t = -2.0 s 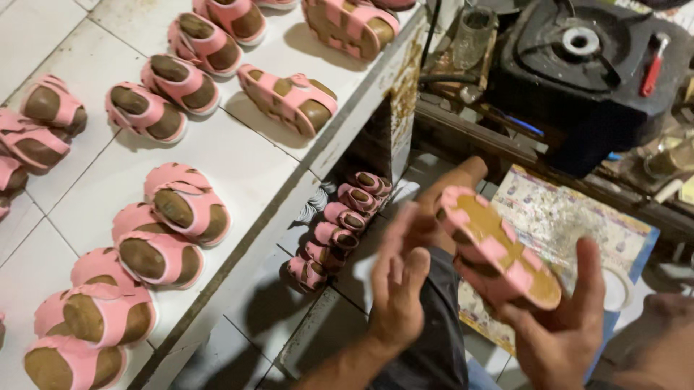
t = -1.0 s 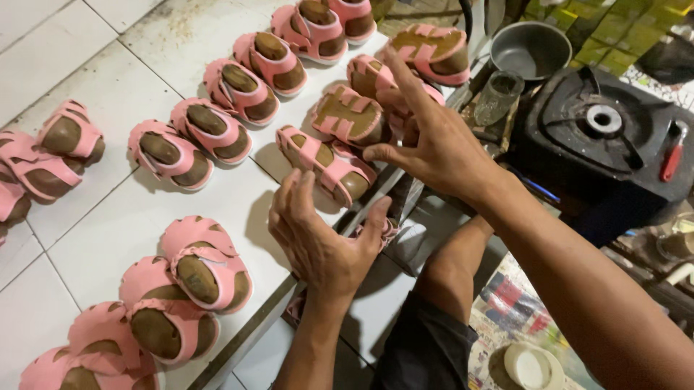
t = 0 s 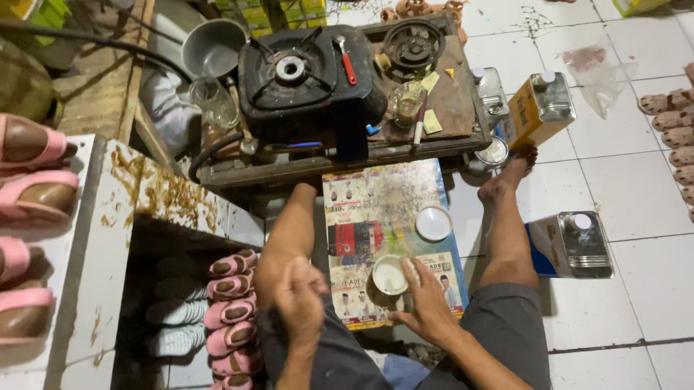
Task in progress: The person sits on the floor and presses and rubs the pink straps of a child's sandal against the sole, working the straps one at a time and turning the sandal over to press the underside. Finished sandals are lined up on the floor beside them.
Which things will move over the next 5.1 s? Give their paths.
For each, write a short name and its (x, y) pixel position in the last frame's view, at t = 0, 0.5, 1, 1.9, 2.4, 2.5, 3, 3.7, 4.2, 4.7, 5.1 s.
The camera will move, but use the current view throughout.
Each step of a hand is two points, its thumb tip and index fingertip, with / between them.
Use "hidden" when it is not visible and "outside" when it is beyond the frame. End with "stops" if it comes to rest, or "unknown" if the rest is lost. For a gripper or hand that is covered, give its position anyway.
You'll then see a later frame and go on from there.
pink child's sandal on a brown last: (232, 338) (238, 333) (233, 337) (218, 306) (322, 299) (323, 311) (409, 383) outside outside outside outside
left hand: (298, 259)/(309, 274) (216, 290)/(192, 301) (219, 308)/(207, 333) (181, 321)/(213, 275) (320, 330)/(312, 283) (345, 337)/(323, 296) outside outside outside outside outside
right hand: (388, 315)/(400, 252) (396, 298)/(411, 243) (420, 293)/(439, 248) (390, 305)/(389, 267) (394, 304)/(394, 277) (395, 300)/(407, 286) (482, 376)/(407, 315) outside/(443, 357) outside/(439, 361) outside/(426, 351) (491, 383)/(436, 341)

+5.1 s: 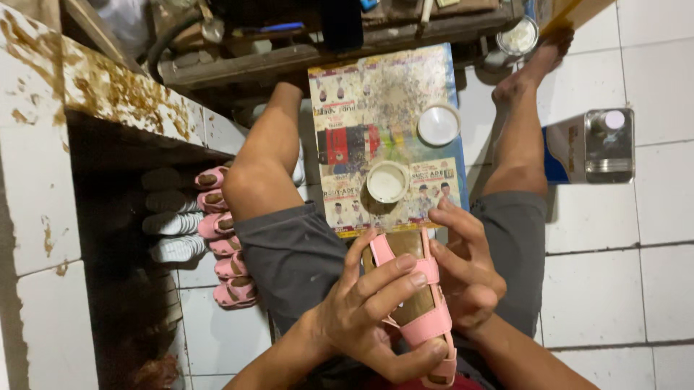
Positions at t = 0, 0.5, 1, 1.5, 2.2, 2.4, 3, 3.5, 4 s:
pink child's sandal on a brown last: (413, 301) (411, 295) (409, 283) (404, 279) (405, 268) (405, 260) (357, 254) (387, 250) (404, 254)
left hand: (443, 343)/(443, 349) (433, 330)/(435, 337) (425, 310)/(426, 313) (418, 303)/(420, 302) (418, 286)/(417, 280) (415, 275)/(417, 268) (380, 276)/(348, 252) (398, 265)/(391, 250) (408, 270)/(406, 238)
right hand: (488, 284)/(429, 243) (476, 309)/(421, 260) (468, 304)/(420, 263) (467, 340)/(423, 288) (507, 352)/(439, 290) (501, 332)/(430, 280) (394, 209)/(391, 181) (439, 306)/(408, 258) (450, 277)/(415, 239)

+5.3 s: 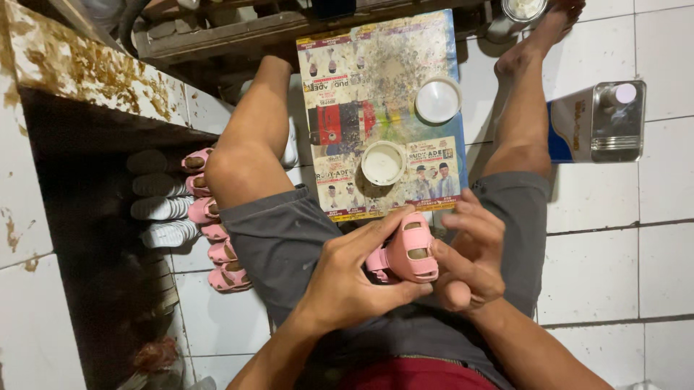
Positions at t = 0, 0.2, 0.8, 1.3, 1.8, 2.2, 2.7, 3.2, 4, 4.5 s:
pink child's sandal on a brown last: (407, 251) (406, 248) (412, 279) (412, 279) (374, 246) (350, 245) (395, 263) (413, 273) (410, 248) (406, 242)
left hand: (425, 288)/(410, 202) (424, 289)/(410, 205) (424, 291)/(426, 241) (426, 286)/(428, 247) (371, 242)/(383, 205) (342, 242)/(348, 198) (403, 263)/(404, 200) (420, 266)/(424, 208) (411, 234)/(416, 197) (403, 216)/(415, 203)
right hand: (465, 299)/(431, 244) (467, 290)/(425, 236) (463, 273)/(428, 227) (479, 285)/(440, 228) (392, 202)/(395, 176) (397, 200)/(404, 184) (451, 251)/(412, 206) (461, 264)/(427, 219) (474, 290)/(426, 247) (472, 302)/(427, 252)

